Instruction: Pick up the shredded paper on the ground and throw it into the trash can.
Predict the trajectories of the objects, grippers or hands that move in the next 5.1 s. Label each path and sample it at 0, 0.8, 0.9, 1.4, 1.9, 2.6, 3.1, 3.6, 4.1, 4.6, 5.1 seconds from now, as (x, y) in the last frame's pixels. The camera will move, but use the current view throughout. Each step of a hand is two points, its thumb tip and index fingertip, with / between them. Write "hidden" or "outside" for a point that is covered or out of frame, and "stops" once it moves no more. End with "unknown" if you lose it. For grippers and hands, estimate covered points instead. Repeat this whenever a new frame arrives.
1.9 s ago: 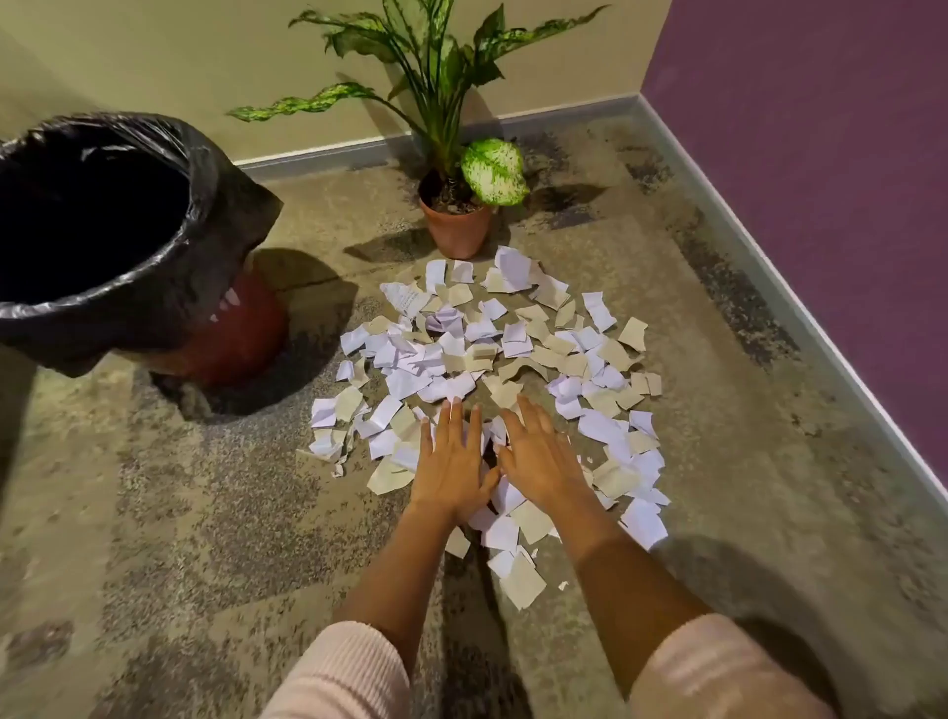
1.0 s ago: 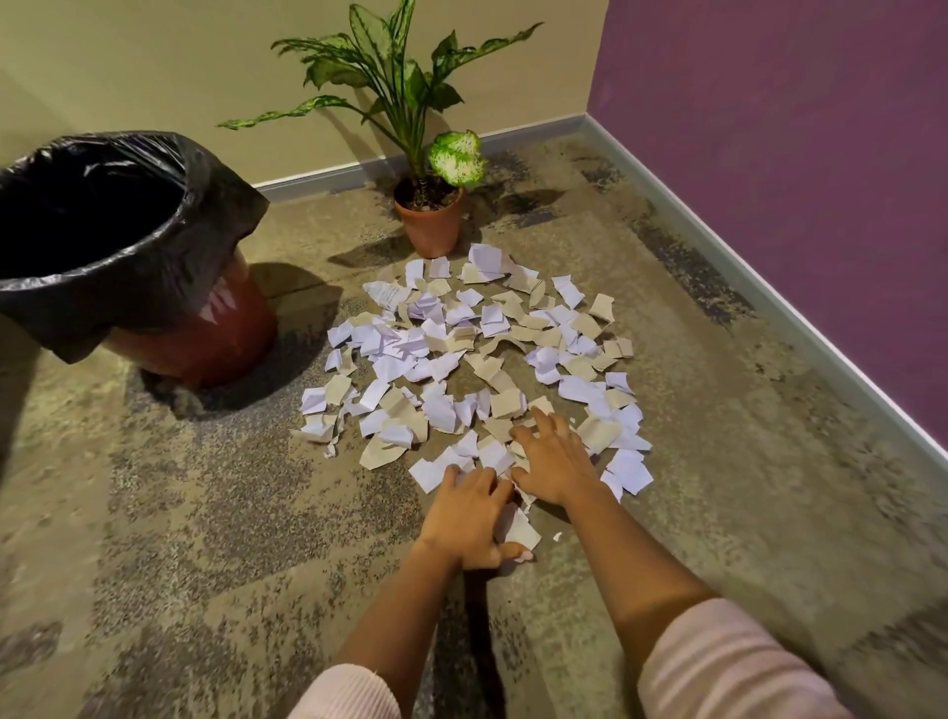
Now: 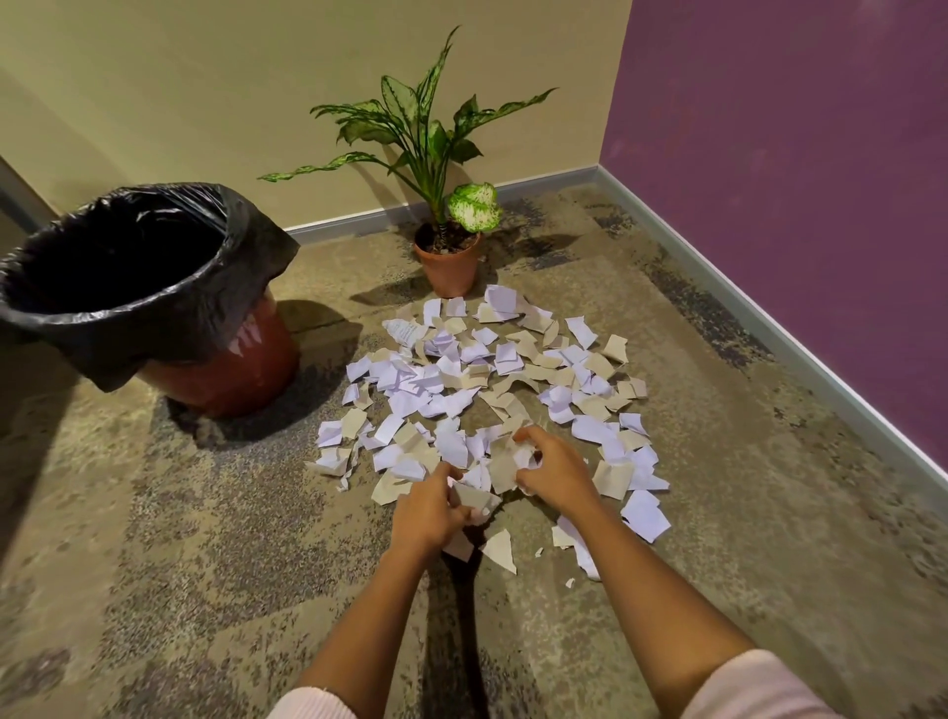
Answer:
handful of torn paper scraps: (471, 500) (471, 507) (472, 505) (460, 499) (378, 436) (134, 207) (129, 257) hidden hidden hidden hidden
handful of torn paper scraps: (523, 458) (492, 481) (495, 490) (513, 483) (481, 419) (360, 320) (189, 190) (132, 207) hidden hidden hidden
left hand: (479, 512)/(460, 474) (477, 528)/(473, 481) (470, 518)/(472, 487) (463, 507)/(460, 502) (390, 443)/(386, 428) (148, 222)/(132, 212) (114, 193)/(71, 199) (50, 180)/(60, 207) (109, 183)/(122, 204) (276, 262)/(274, 254) (449, 455)/(447, 446)
right hand: (517, 476)/(513, 439) (490, 500)/(483, 466) (498, 502)/(487, 481) (515, 497)/(503, 482) (475, 426)/(474, 408) (338, 324)/(344, 307) (168, 197)/(173, 175) (105, 168)/(115, 156) (162, 174)/(152, 161) (315, 265)/(314, 249) (475, 437)/(468, 431)

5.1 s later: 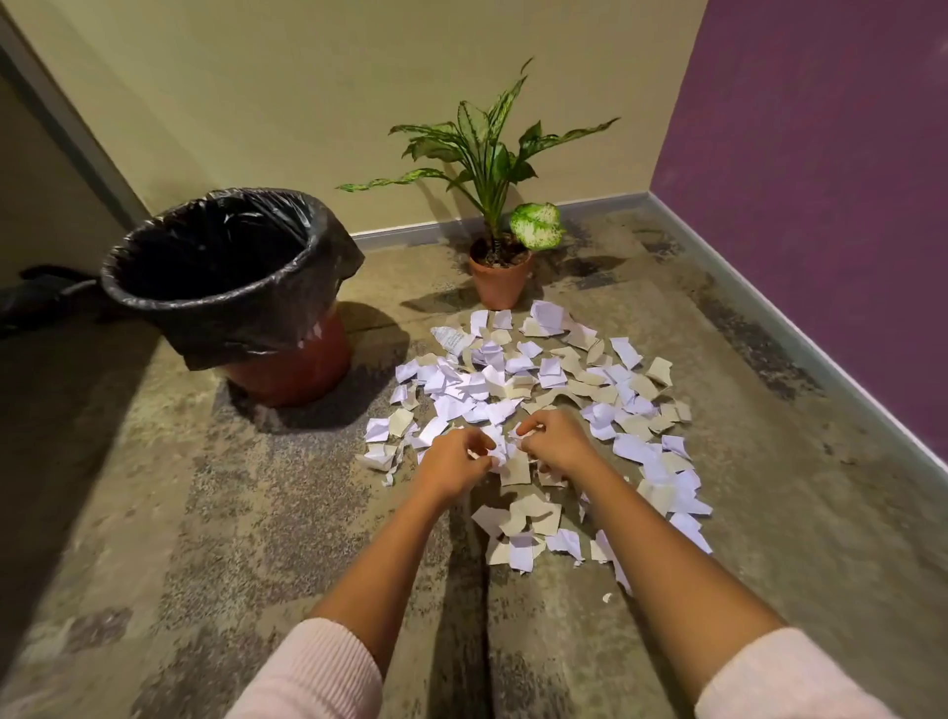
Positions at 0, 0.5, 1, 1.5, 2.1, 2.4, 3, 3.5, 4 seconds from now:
handful of torn paper scraps: (498, 526) (495, 519) (498, 523) (492, 529) (490, 524) (504, 534) (524, 551) (527, 554) (538, 482)
handful of torn paper scraps: (536, 513) (523, 513) (552, 481) (544, 514) (544, 506) (544, 514) (560, 529) (568, 562) (587, 495)
left hand: (496, 459)/(493, 450) (479, 515)/(497, 505) (488, 519)/(499, 499) (484, 521)/(478, 513) (497, 525)/(483, 518) (526, 497)/(496, 535) (521, 551)/(518, 515) (521, 552)/(528, 533) (546, 487)/(535, 462)
right hand: (522, 444)/(515, 438) (519, 514)/(533, 500) (562, 486)/(554, 476) (553, 511)/(557, 512) (562, 499)/(562, 499) (554, 508)/(549, 504) (566, 527)/(563, 511) (572, 555)/(568, 538) (591, 495)/(594, 488)

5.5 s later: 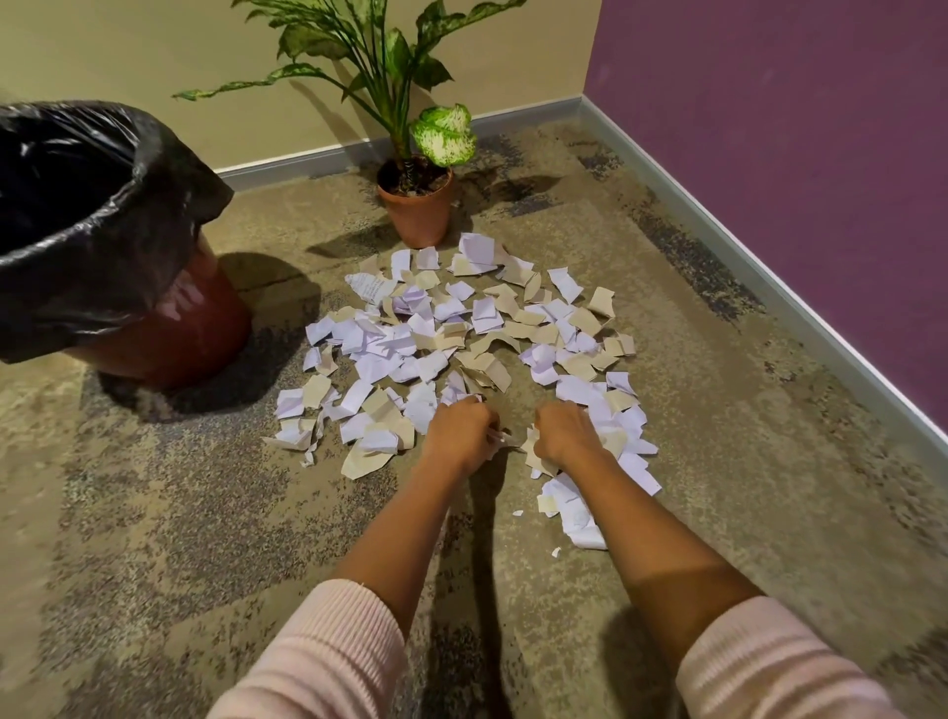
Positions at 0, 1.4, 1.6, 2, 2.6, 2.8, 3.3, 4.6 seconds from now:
handful of torn paper scraps: (496, 436) outside outside (15, 242) hidden hidden hidden hidden
handful of torn paper scraps: (535, 448) (50, 115) outside hidden hidden hidden hidden hidden
left hand: (491, 438)/(491, 428) outside outside outside (142, 150)/(145, 139) (264, 216)/(267, 203) (492, 429)/(497, 411) (566, 591)/(542, 492)
right hand: (542, 438)/(545, 422) (64, 120)/(61, 108) (5, 110)/(20, 89) (49, 115)/(49, 113) (214, 153)/(216, 141) (323, 215)/(322, 198) (505, 405)/(498, 396) (588, 550)/(604, 520)

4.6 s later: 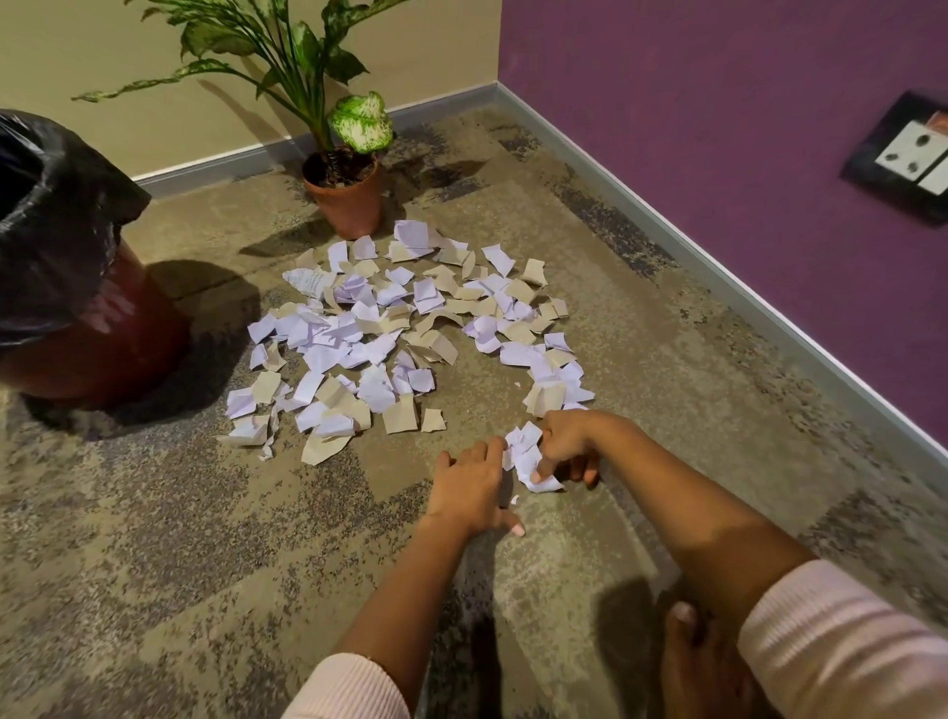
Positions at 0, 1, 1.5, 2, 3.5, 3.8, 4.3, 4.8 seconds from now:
handful of torn paper scraps: hidden (501, 422) (501, 422) (501, 422) (500, 407) (503, 393) (492, 394) (425, 372)
handful of torn paper scraps: (530, 457) (560, 424) (549, 422) (539, 414) (532, 392) (527, 384) (517, 386) (494, 362)
left hand: (525, 531)/(496, 449) (519, 490)/(498, 448) (508, 478)/(525, 475) (492, 465)/(492, 467) (520, 450)/(484, 366) (506, 429)/(494, 359) (484, 401)/(487, 397) (424, 379)/(430, 372)
right hand: (540, 490)/(552, 463) (545, 425)/(583, 397) (547, 450)/(548, 422) (543, 426)/(537, 422) (516, 387)/(567, 354) (509, 413)/(533, 360) (506, 410)/(510, 384) (472, 382)/(484, 356)

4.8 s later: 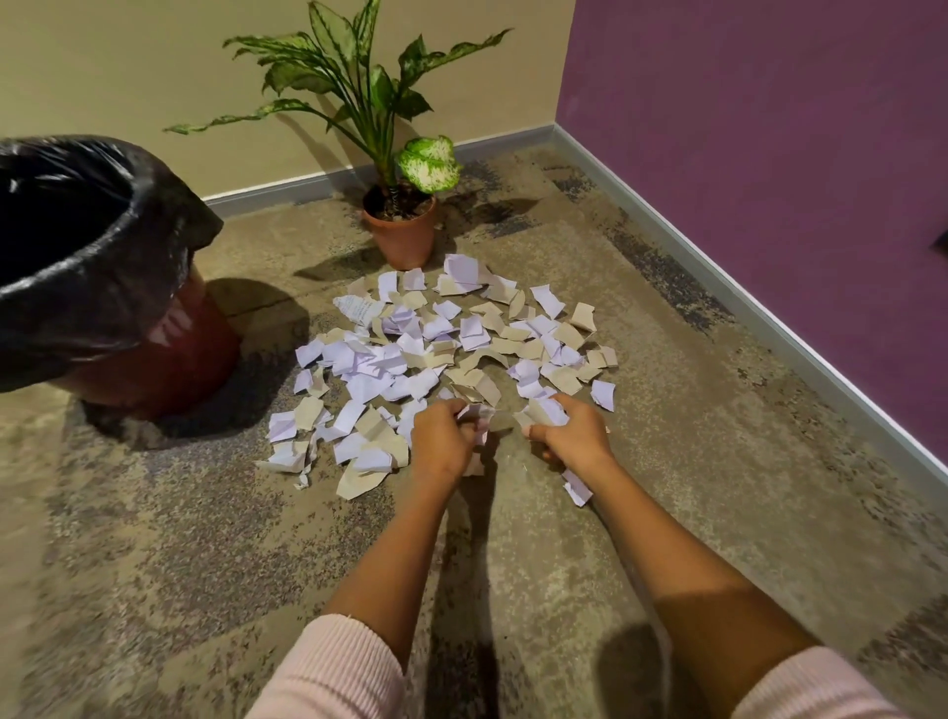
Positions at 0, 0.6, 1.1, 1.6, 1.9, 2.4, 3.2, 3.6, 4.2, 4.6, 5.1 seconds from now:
handful of torn paper scraps: (474, 420) (247, 318) outside outside hidden hidden hidden hidden hidden hidden hidden
handful of torn paper scraps: (544, 414) (352, 331) (66, 169) (43, 223) hidden hidden hidden hidden hidden hidden hidden
handful of torn paper scraps: hidden hidden hidden hidden hidden hidden hidden (582, 483) (566, 487) (546, 450) (559, 453)
left hand: (470, 423)/(476, 416) (255, 318)/(261, 315) outside outside outside outside (411, 355)/(407, 331) (508, 442)/(505, 421) (510, 464)/(509, 453) (504, 454)/(506, 453) (516, 459)/(524, 457)
right hand: (518, 430)/(532, 404) (316, 344)/(341, 311) (35, 191)/(63, 163) (7, 194)/(14, 149) (41, 182)/(12, 153) (81, 177)/(16, 147) (447, 347)/(426, 335) (563, 438)/(561, 432) (573, 496)/(577, 484) (551, 455)/(545, 457) (561, 460)/(562, 456)

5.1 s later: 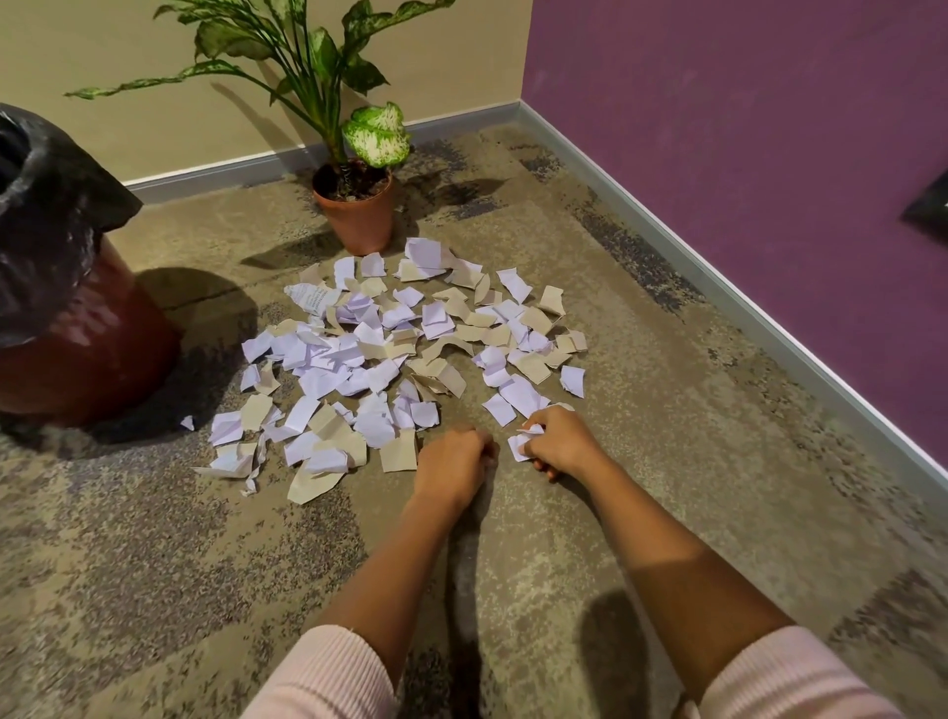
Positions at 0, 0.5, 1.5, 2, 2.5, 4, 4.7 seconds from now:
handful of torn paper scraps: (526, 443) (545, 451) (564, 451) (552, 421) (544, 421) (494, 388) outside
small white paper scraps: hidden hidden hidden (529, 484) (500, 410) (334, 373) outside
left hand: (480, 451)/(489, 448) (487, 455)/(490, 445) (533, 500)/(540, 497) (537, 494)/(529, 480) (500, 421)/(498, 412) (343, 380)/(341, 384) outside
right hand: (528, 450)/(530, 446) (547, 458)/(550, 458) (561, 456)/(564, 455) (543, 430)/(554, 432) (548, 423)/(546, 412) (493, 392)/(503, 393) outside

